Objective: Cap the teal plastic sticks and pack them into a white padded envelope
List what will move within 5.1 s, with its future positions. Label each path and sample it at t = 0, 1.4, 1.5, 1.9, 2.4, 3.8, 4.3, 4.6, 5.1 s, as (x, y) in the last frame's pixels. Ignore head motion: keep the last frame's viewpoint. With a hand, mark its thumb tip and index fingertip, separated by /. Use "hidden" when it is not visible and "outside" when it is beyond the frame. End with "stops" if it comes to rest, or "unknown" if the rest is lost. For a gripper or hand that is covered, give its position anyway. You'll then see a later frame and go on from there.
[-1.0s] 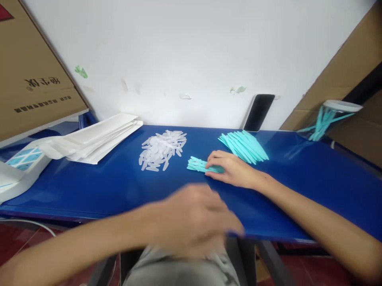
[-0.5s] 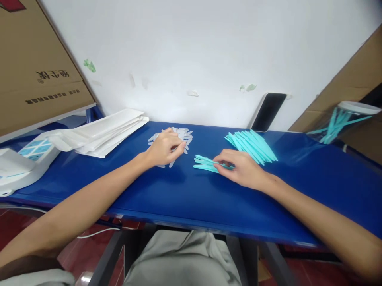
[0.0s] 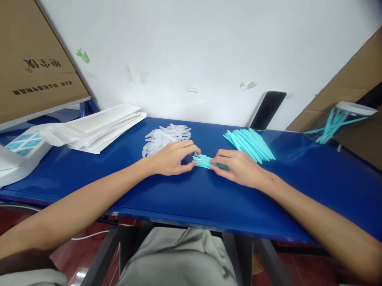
left hand: (195, 163)/(198, 157) (197, 172)/(195, 166) (197, 172)/(198, 164) (196, 173)/(205, 159) (197, 170)/(202, 163) (197, 166)/(198, 156) (198, 167)/(202, 161) (196, 160)/(199, 158) (194, 157)/(197, 158)
right hand: (213, 167)/(210, 166) (213, 173)/(216, 177) (213, 172)/(215, 176) (212, 172)/(214, 170) (213, 175)/(211, 161) (215, 161)/(210, 160) (220, 154)/(212, 152) (219, 153)/(214, 155) (217, 157)/(216, 159)

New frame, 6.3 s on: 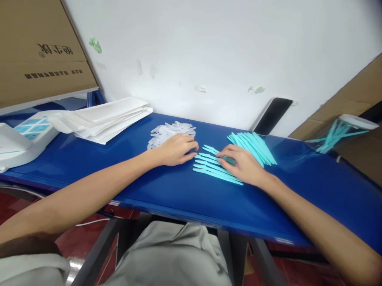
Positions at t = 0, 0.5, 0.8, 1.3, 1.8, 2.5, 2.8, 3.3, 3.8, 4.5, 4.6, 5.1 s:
left hand: (197, 154)/(195, 152) (201, 154)/(197, 142) (204, 155)/(202, 146) (203, 173)/(205, 162) (201, 171)/(206, 163) (204, 167)/(209, 159) (205, 170)/(213, 156) (204, 169)/(211, 161) (204, 168)/(209, 160) (204, 167)/(209, 158) (204, 166)/(211, 154) (204, 162)/(206, 149)
right hand: (219, 159)/(216, 160) (215, 165)/(209, 158) (217, 164)/(209, 155) (214, 169)/(205, 160) (215, 170)/(208, 164) (218, 164)/(211, 155) (219, 162)/(211, 157) (221, 157)/(216, 153) (222, 156)/(222, 149) (219, 160)/(212, 154) (219, 160)/(212, 155) (224, 152)/(222, 146)

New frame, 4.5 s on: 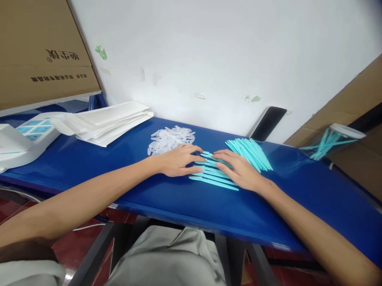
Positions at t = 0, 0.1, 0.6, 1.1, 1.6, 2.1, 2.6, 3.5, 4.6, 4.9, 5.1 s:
left hand: (202, 171)/(208, 162) (202, 170)/(209, 159) (203, 166)/(205, 154) (202, 168)/(206, 156) (201, 169)/(206, 158) (201, 169)/(206, 158) (202, 169)/(208, 158) (202, 177)/(210, 160) (201, 173)/(208, 164) stops
right hand: (217, 165)/(210, 159) (217, 165)/(211, 160) (222, 157)/(220, 151) (222, 159)/(221, 157) (221, 159)/(219, 154) (219, 160)/(217, 153) (215, 168)/(207, 153) (215, 167)/(210, 154) (213, 169)/(207, 155) (212, 171)/(206, 156) (213, 170)/(206, 158)

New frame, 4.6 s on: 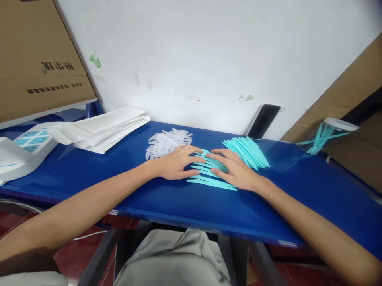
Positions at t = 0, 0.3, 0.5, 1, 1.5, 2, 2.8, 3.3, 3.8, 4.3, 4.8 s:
left hand: (199, 174)/(206, 165) (200, 174)/(206, 164) (199, 173)/(206, 164) (200, 170)/(205, 162) (200, 169)/(205, 162) (199, 169)/(205, 161) (198, 162)/(198, 163) (170, 150)/(171, 150) (176, 162)/(180, 160) (185, 162)/(187, 163) (191, 166)/(192, 168)
right hand: (211, 169)/(205, 155) (211, 171)/(204, 156) (211, 170)/(204, 159) (214, 167)/(206, 162) (214, 165)/(208, 161) (215, 164)/(209, 157) (213, 172)/(204, 156) (210, 175)/(221, 178) (208, 173)/(214, 182) (206, 180)/(209, 183) (206, 187)/(205, 188)

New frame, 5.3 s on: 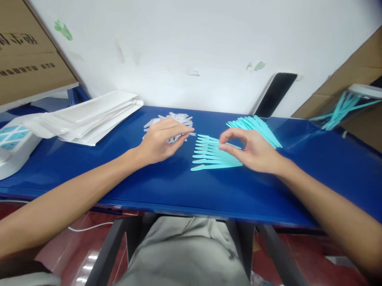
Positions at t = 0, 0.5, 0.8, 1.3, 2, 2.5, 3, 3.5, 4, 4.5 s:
teal plastic stick: (226, 146) (223, 144) (220, 142) (220, 142) (220, 143) (219, 146) (218, 157) (220, 176) (219, 180) (219, 180)
translucent plastic cap: (191, 134) (190, 144) (192, 140) (193, 140) (195, 141) (201, 142) (198, 162) (198, 179) stops
translucent plastic cap: hidden hidden hidden hidden hidden hidden hidden (156, 139) (178, 155) (181, 159)
left hand: (188, 137)/(195, 134) (193, 146)/(192, 143) (192, 142)/(193, 139) (193, 142)/(193, 140) (195, 141)/(194, 143) (200, 145)/(201, 145) (168, 128)/(166, 133) (159, 144)/(156, 144) (179, 157)/(171, 157) (180, 160)/(179, 159)
right hand: (219, 146)/(220, 148) (220, 145)/(214, 142) (219, 143)/(210, 141) (219, 143)/(210, 142) (217, 146)/(211, 147) (212, 148)/(204, 148) (215, 160)/(213, 158) (209, 178)/(209, 173) (214, 169)/(214, 170) (215, 158)/(216, 160)

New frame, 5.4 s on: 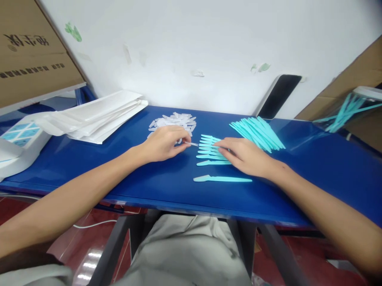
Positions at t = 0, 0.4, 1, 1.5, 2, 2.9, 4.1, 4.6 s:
teal plastic stick: (222, 148) (222, 147) (219, 146) (221, 159) (220, 163) (219, 171) stops
teal plastic stick: (220, 163) (220, 163) (220, 163) (220, 163) (220, 163) (220, 164) (224, 153) (224, 155)
translucent plastic cap: (193, 144) (198, 145) (203, 143) (205, 168) (198, 167) (198, 170) stops
translucent plastic cap: hidden hidden hidden hidden hidden (190, 149) (173, 188) (186, 149)
left hand: (190, 145)/(189, 145) (198, 146)/(193, 146) (203, 143)/(197, 143) (179, 134)/(178, 135) (182, 145)/(187, 136) (189, 151)/(192, 151) (183, 181)/(177, 171) (188, 149)/(187, 147)
right hand: (220, 149)/(213, 150) (219, 149)/(211, 150) (215, 150)/(207, 150) (218, 154)/(216, 159) (216, 166)/(211, 168) (215, 164)/(218, 166) (220, 152)/(218, 155) (221, 157)/(217, 158)

